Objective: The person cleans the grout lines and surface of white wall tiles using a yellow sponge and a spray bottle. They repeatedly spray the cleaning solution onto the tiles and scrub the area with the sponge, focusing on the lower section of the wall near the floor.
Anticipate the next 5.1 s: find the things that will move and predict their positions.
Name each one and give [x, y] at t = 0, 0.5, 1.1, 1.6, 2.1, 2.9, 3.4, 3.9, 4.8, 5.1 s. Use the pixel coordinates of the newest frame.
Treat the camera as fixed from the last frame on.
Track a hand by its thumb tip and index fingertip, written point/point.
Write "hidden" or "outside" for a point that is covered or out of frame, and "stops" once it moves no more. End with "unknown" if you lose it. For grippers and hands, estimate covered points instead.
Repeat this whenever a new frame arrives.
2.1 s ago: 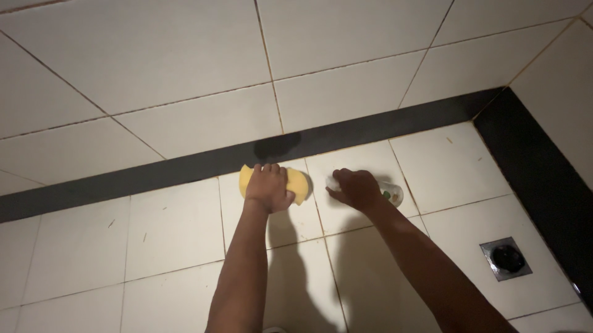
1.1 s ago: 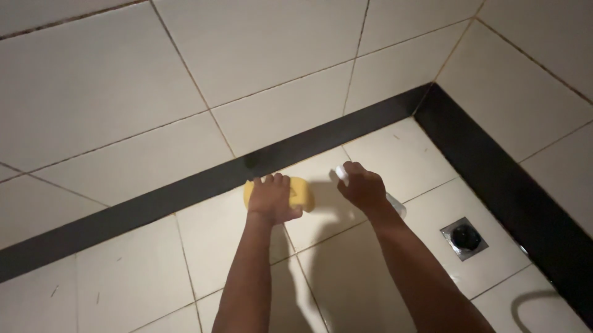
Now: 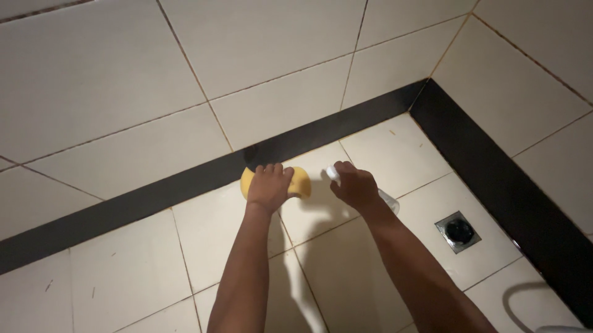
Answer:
yellow sponge: [275, 182] [272, 183] [272, 189] [281, 186] [282, 189] [263, 181] [253, 181] [250, 179] [262, 176] [262, 179]
clear spray bottle with white nozzle: [364, 191] [364, 192] [356, 193] [360, 193] [360, 193] [344, 167] [345, 162] [359, 158] [347, 155] [346, 147]
left hand: [299, 197]/[286, 174] [292, 191]/[281, 178] [295, 203]/[281, 177] [305, 205]/[290, 173] [304, 206]/[288, 178] [292, 195]/[268, 164] [281, 194]/[256, 162] [278, 191]/[252, 160] [286, 185]/[263, 152] [285, 188]/[265, 150]
right hand: [335, 180]/[338, 170] [334, 183]/[337, 171] [327, 185]/[329, 173] [330, 185]/[334, 173] [330, 186]/[333, 174] [334, 152]/[334, 138] [318, 149]/[333, 151] [336, 134]/[350, 142] [317, 146]/[331, 139] [311, 137]/[325, 130]

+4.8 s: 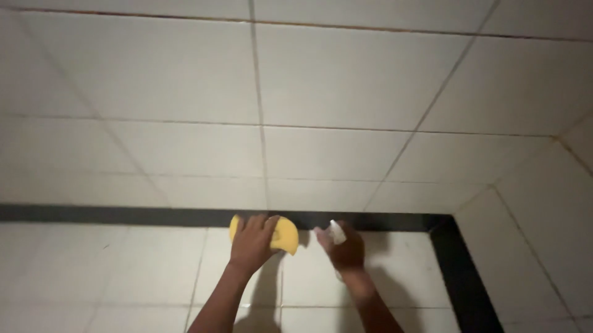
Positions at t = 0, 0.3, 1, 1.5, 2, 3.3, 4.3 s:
yellow sponge: [264, 233] [260, 236] [260, 230] [257, 232] [260, 231] [233, 226] [264, 185]
clear spray bottle with white nozzle: [340, 248] [336, 243] [330, 244] [344, 260] [360, 268] [321, 249] [375, 228]
left hand: [280, 249]/[273, 214] [275, 251]/[273, 215] [272, 248]/[276, 216] [266, 249]/[274, 218] [267, 248]/[276, 218] [247, 240]/[243, 207] [278, 190]/[285, 173]
right hand: [319, 229]/[333, 227] [311, 221]/[324, 220] [309, 228]/[320, 223] [326, 240]/[334, 233] [341, 246]/[349, 239] [304, 224]/[315, 224] [358, 199]/[371, 202]

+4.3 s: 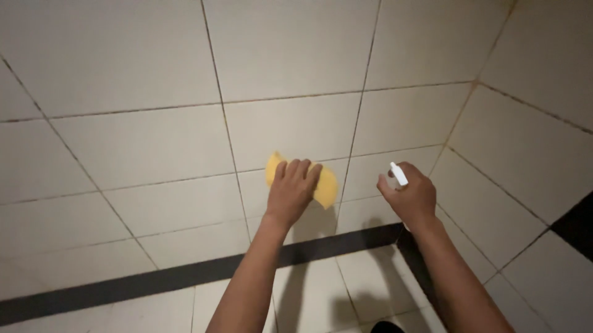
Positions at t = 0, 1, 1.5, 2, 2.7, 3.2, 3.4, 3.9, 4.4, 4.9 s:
yellow sponge: [301, 179] [307, 163] [290, 161] [275, 171] [273, 225] [226, 266] [225, 270] [209, 271] [300, 185] [328, 75]
clear spray bottle with white nozzle: [403, 192] [455, 183] [433, 177] [398, 183] [349, 216] [275, 245] [260, 249] [262, 253] [262, 253] hidden
left hand: [313, 183]/[318, 166] [320, 159]/[326, 142] [304, 158]/[309, 140] [287, 172]/[292, 150] [277, 226]/[282, 210] [236, 271]/[228, 251] [239, 276]/[225, 254] [225, 275]/[211, 255] [311, 187]/[312, 168] [320, 88]/[325, 60]
right hand: [382, 177]/[393, 177] [420, 158]/[435, 163] [398, 151]/[413, 156] [365, 165]/[380, 164] [336, 210]/[341, 211] [269, 243]/[269, 236] [254, 254]/[254, 240] [269, 256]/[269, 222] [320, 208]/[316, 172] [354, 94]/[350, 70]

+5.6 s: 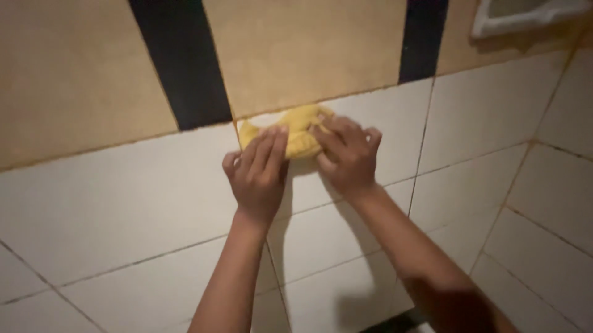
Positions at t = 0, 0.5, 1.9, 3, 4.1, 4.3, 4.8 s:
yellow sponge: [287, 133] [303, 168] [330, 171] [323, 155] [317, 218] [319, 220] [299, 225]
left hand: [283, 149]/[282, 128] [295, 176]/[299, 162] [322, 183]/[327, 166] [322, 179]/[312, 156] [308, 224]/[309, 210] [308, 229]/[316, 215] [290, 247]/[292, 225]
right hand: [322, 146]/[314, 130] [331, 178]/[324, 166] [349, 184]/[345, 170] [342, 163]/[335, 148] [342, 227]/[337, 218] [344, 231]/[340, 221] [325, 241]/[317, 220]

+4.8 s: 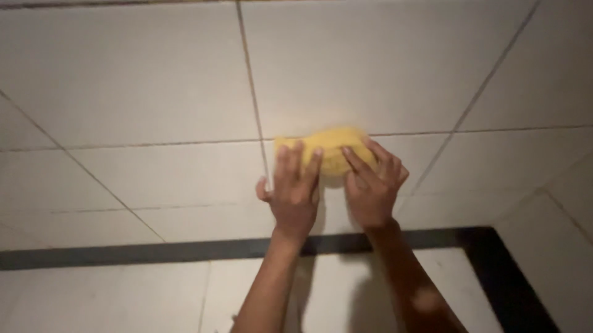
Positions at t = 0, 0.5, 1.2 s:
yellow sponge: [324, 152] [305, 159] [300, 168]
left hand: [311, 173]/[319, 151] [289, 170]/[297, 151] [268, 210]/[263, 184]
right hand: [347, 174]/[345, 151] [327, 179]/[321, 163] [323, 180]/[313, 167]

